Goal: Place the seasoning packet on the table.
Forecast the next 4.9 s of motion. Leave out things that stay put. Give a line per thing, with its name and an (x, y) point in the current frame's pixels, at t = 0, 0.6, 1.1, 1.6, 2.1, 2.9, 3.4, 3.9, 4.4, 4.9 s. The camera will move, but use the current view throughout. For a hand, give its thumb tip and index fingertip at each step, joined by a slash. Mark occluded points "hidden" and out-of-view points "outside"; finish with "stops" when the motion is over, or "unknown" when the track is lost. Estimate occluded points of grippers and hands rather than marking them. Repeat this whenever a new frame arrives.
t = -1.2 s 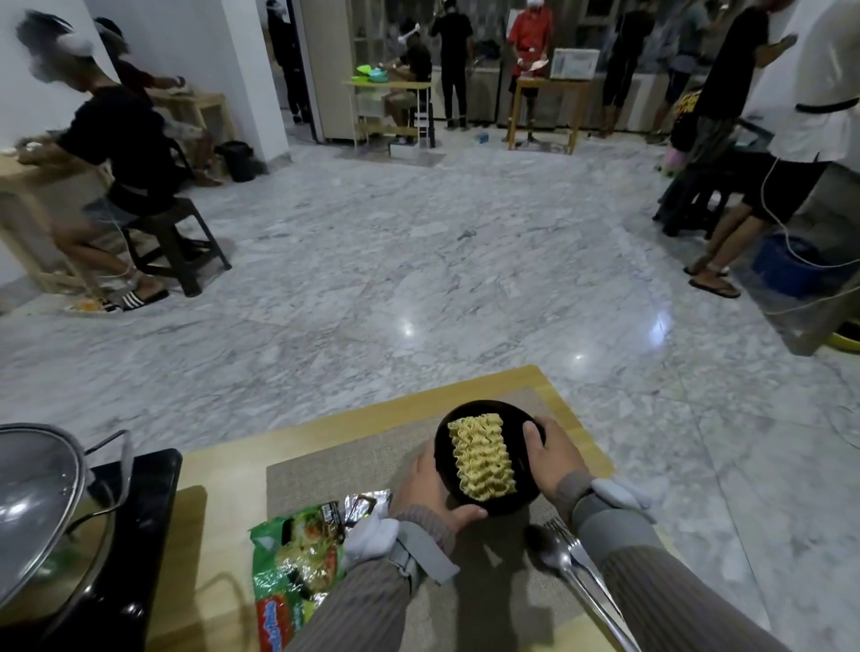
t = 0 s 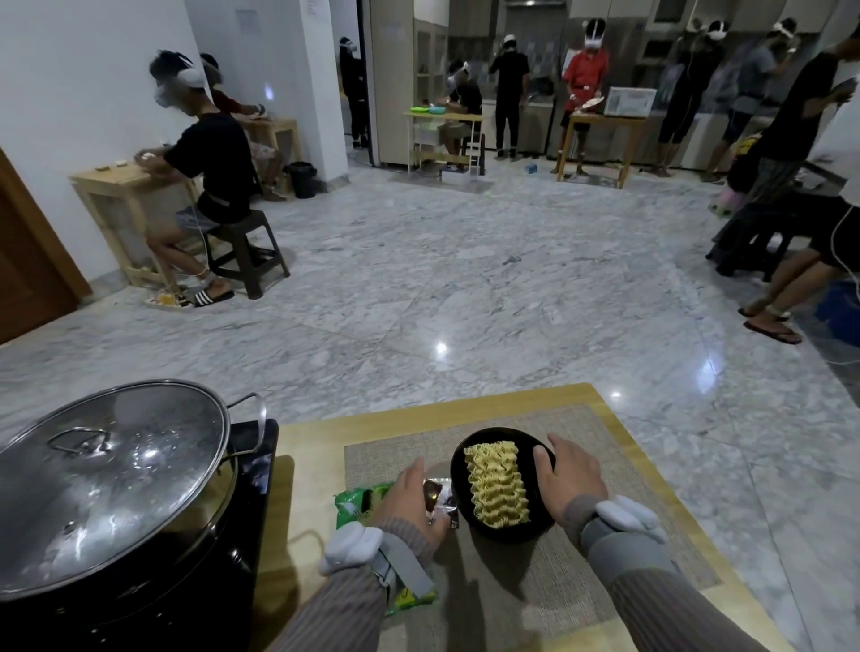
black bowl with dry noodles: (505, 484) (529, 463) stops
left hand: (449, 507)/(421, 447) (395, 490)/(366, 437) (347, 529)/(320, 465) outside/(214, 554) outside outside outside outside outside outside
right hand: (537, 443)/(549, 430) (435, 436)/(441, 411) (368, 473)/(380, 442) (290, 571)/(305, 528) (242, 651)/(267, 598) outside/(271, 608) outside/(262, 619) outside/(265, 620) stops

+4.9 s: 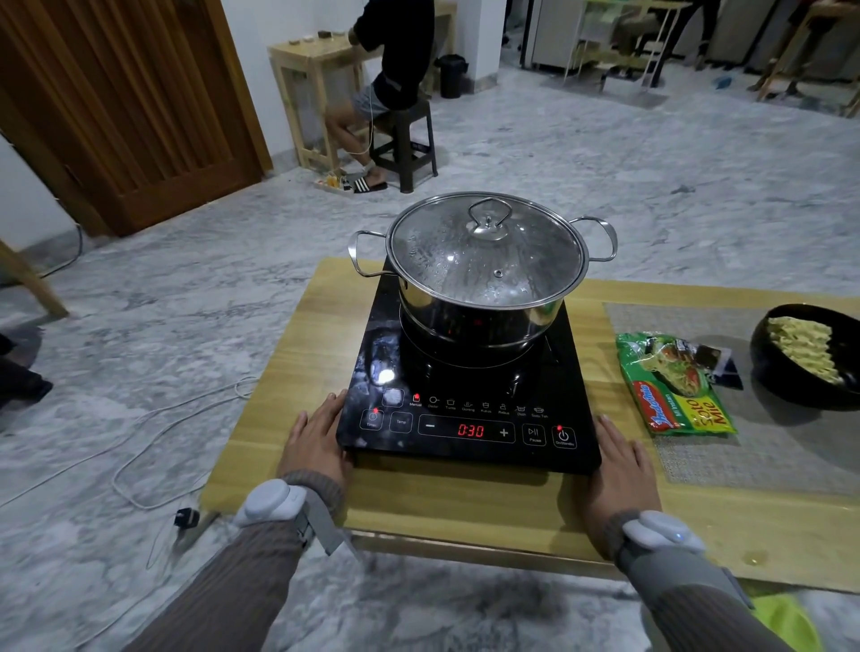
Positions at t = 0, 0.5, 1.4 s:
right hand: (586, 459)/(577, 406) (579, 460)/(575, 409) (635, 463)/(587, 402)

